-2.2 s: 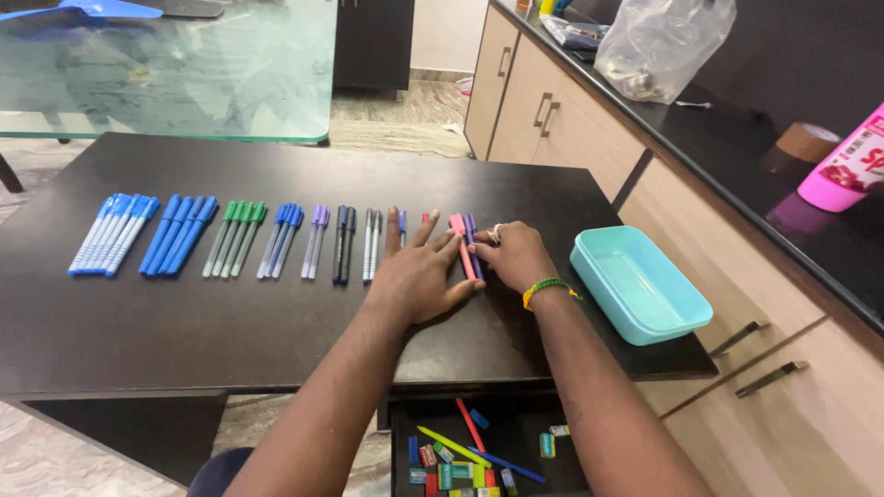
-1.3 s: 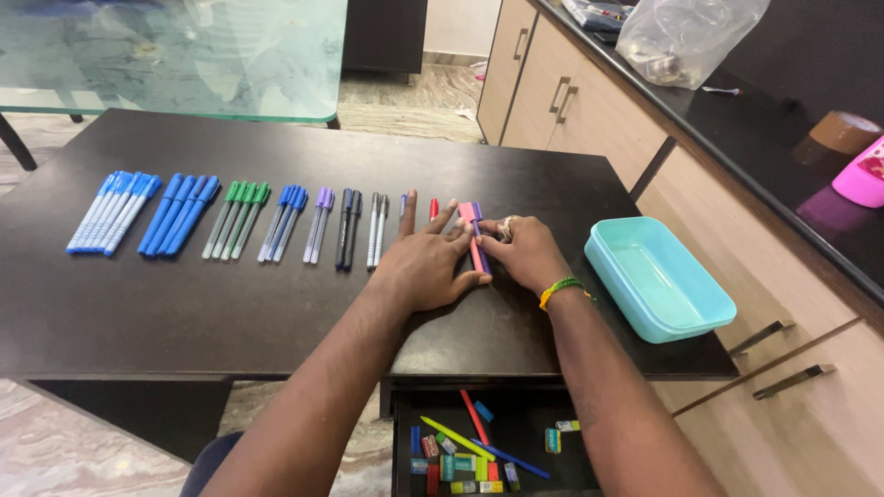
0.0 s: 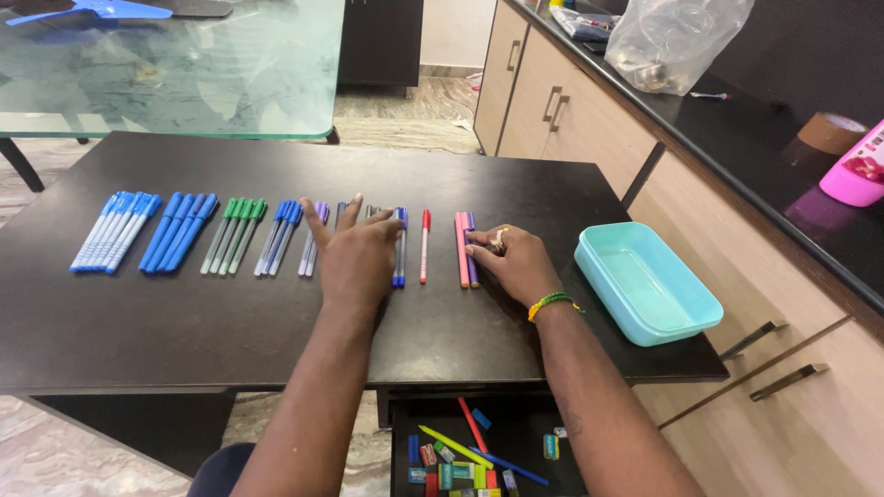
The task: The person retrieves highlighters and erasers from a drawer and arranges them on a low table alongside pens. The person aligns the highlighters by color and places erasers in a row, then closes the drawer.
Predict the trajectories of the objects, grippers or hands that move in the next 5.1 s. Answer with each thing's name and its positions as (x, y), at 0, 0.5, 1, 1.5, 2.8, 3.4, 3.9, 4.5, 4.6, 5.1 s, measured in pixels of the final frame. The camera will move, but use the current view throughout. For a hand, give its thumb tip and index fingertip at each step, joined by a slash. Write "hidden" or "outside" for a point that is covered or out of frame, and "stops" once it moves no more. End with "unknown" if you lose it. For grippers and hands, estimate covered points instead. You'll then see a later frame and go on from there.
neon yellow pen: (454, 446) (454, 446) (454, 446) (454, 446) (454, 446) (454, 446) (454, 446) (454, 446) (454, 446) (483, 446)
uncapped red pen: (472, 425) (472, 425) (472, 425) (472, 425) (472, 425) (472, 425) (472, 425) (476, 408) (475, 409) (463, 448)
left hand: (394, 231)/(401, 230) (408, 245)/(402, 242) (405, 244)/(401, 240) (446, 261)/(438, 237) (460, 281)/(446, 260) (473, 273)/(482, 255) (468, 461)/(466, 451) (453, 467)/(453, 443) (443, 455)/(452, 441) (434, 463)/(444, 439)
right hand: (472, 251)/(479, 241) (473, 251)/(476, 237) (471, 250)/(475, 240) (466, 250)/(464, 234) (467, 253)/(459, 232) (481, 271)/(477, 256) (508, 474)/(494, 467) (475, 454)/(487, 444) (483, 458)/(498, 449) (510, 465)/(504, 439)

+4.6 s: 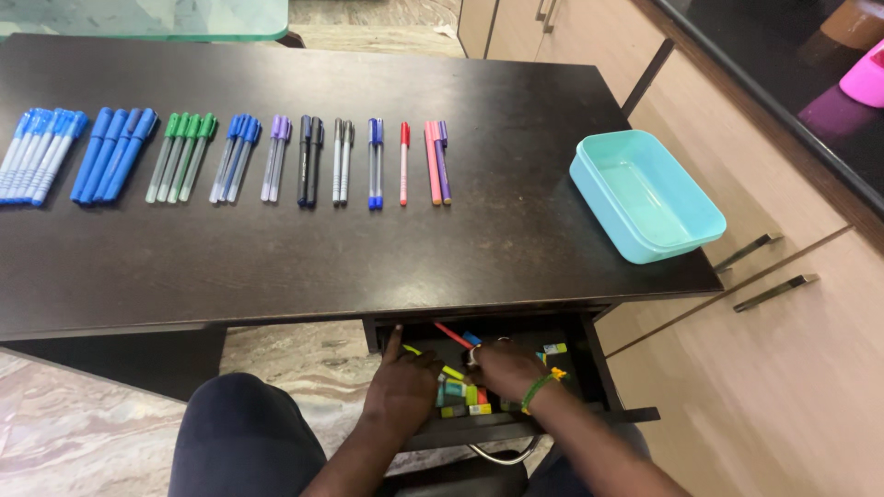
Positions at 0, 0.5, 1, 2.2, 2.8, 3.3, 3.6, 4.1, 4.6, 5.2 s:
neon yellow pen: (437, 364) (466, 373) (471, 368) (427, 183) (423, 183) (434, 182) (424, 201) (427, 235) (432, 408) (438, 383)
uncapped red pen: (457, 338) (447, 359) stops
left hand: (427, 380)/(435, 367) (418, 388)/(428, 366) (438, 374)/(442, 358) (385, 194)/(386, 175) (381, 191)/(387, 173) (390, 192)/(393, 177) (419, 222)/(423, 195) (439, 244)/(445, 212) (441, 368)/(454, 352) (448, 387)/(455, 377)
right hand: (467, 381)/(481, 372) (493, 387)/(487, 363) (494, 373)/(496, 367) (477, 197)/(468, 184) (478, 198)/(476, 182) (482, 195)/(483, 177) (470, 208)/(471, 191) (472, 219)/(475, 201) (490, 365)/(510, 353) (465, 403)/(458, 392)

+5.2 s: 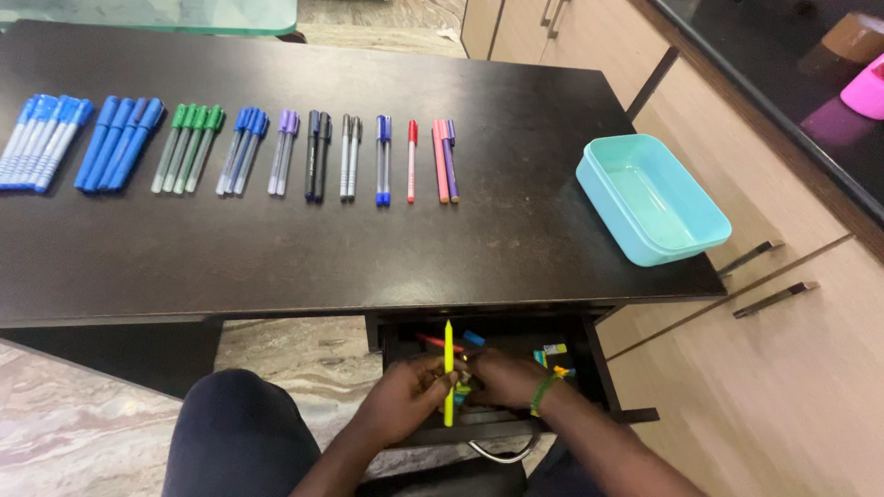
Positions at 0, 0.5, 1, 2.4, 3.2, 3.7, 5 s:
neon yellow pen: (449, 373) (440, 361) (446, 367) (438, 224) (410, 190) (414, 191) (419, 191)
neon yellow pen cap: hidden hidden hidden (539, 356) (488, 158) (480, 169) (482, 168)
left hand: (454, 380)/(461, 370) (442, 366)/(454, 358) (446, 374)/(450, 366) (405, 246)/(434, 215) (368, 218)/(392, 196) stops
right hand: (469, 397)/(463, 386) (478, 390)/(471, 381) (490, 378)/(480, 372) (552, 297)/(541, 321) (486, 172)/(479, 153) (478, 179)/(464, 164) (501, 164)/(478, 160)

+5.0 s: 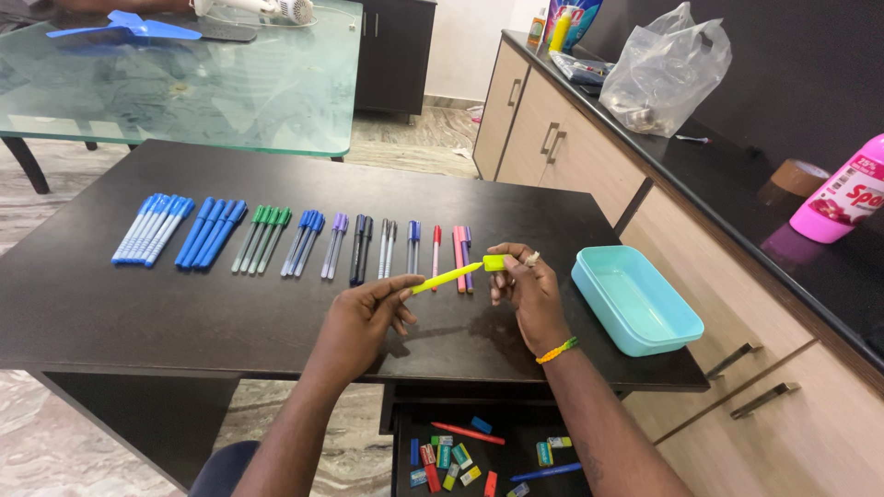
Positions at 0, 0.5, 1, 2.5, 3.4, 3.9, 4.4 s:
neon yellow pen: (445, 277) (443, 276) (446, 279) (450, 279) (451, 285) (455, 284) (466, 276)
neon yellow pen cap: (495, 262) (498, 253) (503, 250) (493, 258) (479, 274) (479, 271) (492, 245)
left hand: (404, 297)/(419, 283) (404, 295)/(419, 279) (405, 297)/(420, 284) (407, 299)/(422, 283) (409, 301)/(425, 287) (414, 309)/(433, 292) (425, 320)/(439, 295)
right hand: (509, 259)/(491, 256) (511, 260)/(499, 239) (510, 255)/(499, 245) (498, 262)/(499, 247) (476, 281)/(478, 266) (476, 278)/(474, 265) (490, 271)/(496, 231)

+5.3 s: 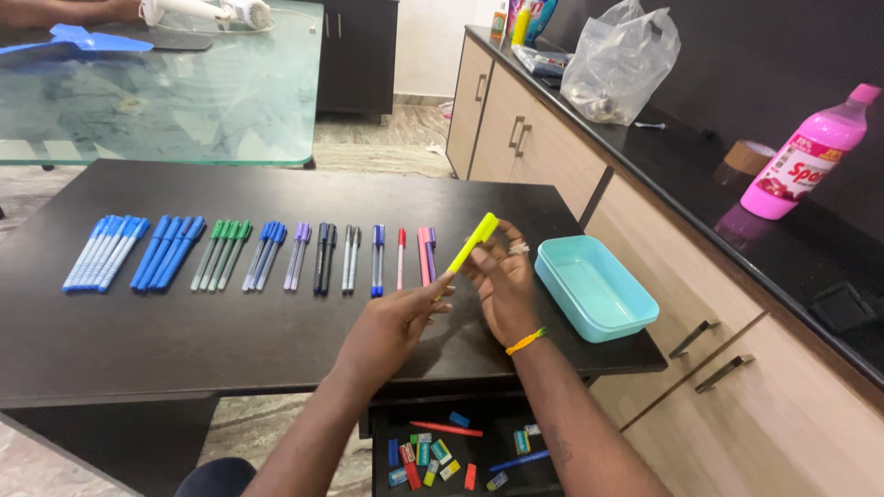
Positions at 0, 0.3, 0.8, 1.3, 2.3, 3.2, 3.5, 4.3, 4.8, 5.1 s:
pink pen: (424, 260) (424, 260) (424, 260) (424, 260) (421, 251) (420, 253) (417, 254) (422, 254) (436, 257) (442, 248)
purple pen: (431, 258) (431, 258) (431, 258) (431, 258) (429, 253) (427, 255) (425, 256) (430, 255) (442, 259) (447, 265)
neon yellow pen: (466, 250) (464, 250) (454, 254) (444, 253) (439, 256) (437, 256) (436, 256) (439, 254) (468, 250) (473, 237)
neon yellow pen cap: (485, 228) (471, 217) (451, 232) (440, 237) (439, 236) (435, 235) (433, 235) (437, 232) (459, 234) (468, 221)
left hand: (434, 307)/(453, 268) (449, 304)/(470, 276) (433, 292)/(431, 258) (435, 294)/(434, 263) (433, 290)/(430, 263) (433, 288)/(428, 260) (432, 288)/(430, 262) (431, 287)/(432, 259) (442, 249)/(428, 244) (450, 245)/(437, 240)
right hand: (481, 256)/(495, 225) (464, 258)/(475, 222) (450, 258)/(457, 246) (441, 258)/(449, 245) (440, 257)/(445, 247) (441, 258)/(441, 244) (439, 257)/(437, 244) (440, 255)/(440, 247) (465, 261)/(474, 249) (474, 254)/(481, 240)

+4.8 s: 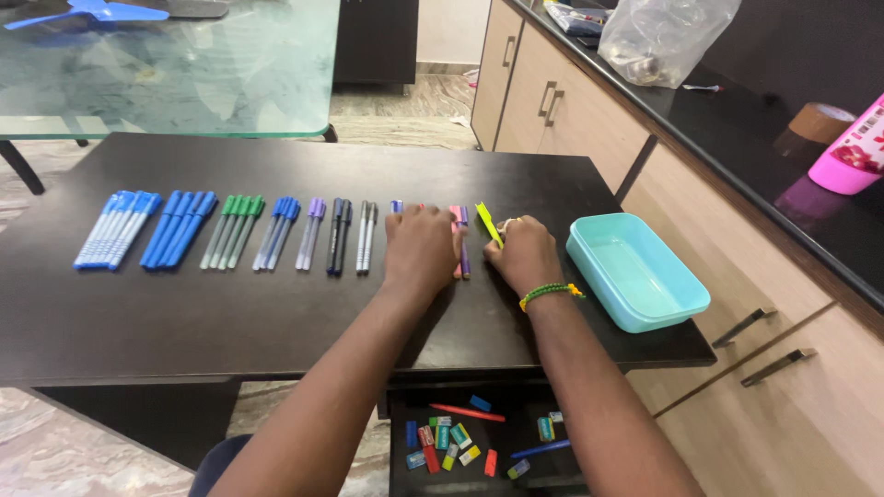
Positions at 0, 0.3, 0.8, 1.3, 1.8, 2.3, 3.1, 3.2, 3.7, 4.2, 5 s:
pink pen: (457, 240) (464, 232) (475, 218) (488, 214) (492, 212) (499, 213) (497, 216) (498, 217) (489, 231) (461, 208) (463, 221)
purple pen: (464, 243) (470, 248) (481, 222) (497, 212) (502, 212) (510, 214) (506, 217) (505, 218) (498, 231) (469, 207) (471, 223)
neon yellow pen: (493, 232) (499, 217) (501, 199) (508, 193) (509, 194) (519, 213) (516, 217) (515, 218) (506, 229) (477, 202) (477, 220)
neon yellow pen cap: (483, 214) (494, 199) (496, 177) (504, 170) (505, 172) (523, 178) (521, 184) (522, 185) (507, 188) (454, 171) (467, 185)
left hand: (465, 231)/(449, 226) (474, 226)/(460, 221) (492, 194)/(489, 180) (483, 180)/(493, 175) (492, 182)/(498, 175) (511, 189)/(515, 180) (511, 194)/(514, 183) (510, 194)/(514, 184) (499, 195)/(498, 166) (450, 173)/(446, 157) (463, 177)/(463, 170)
right hand: (490, 244)/(500, 231) (500, 236)/(508, 220) (506, 217)/(499, 193) (509, 206)/(506, 185) (507, 208)/(514, 172) (523, 193)/(529, 191) (522, 199)/(525, 184) (521, 200)/(523, 186) (506, 202)/(512, 178) (478, 259)/(480, 196) (471, 274)/(466, 208)

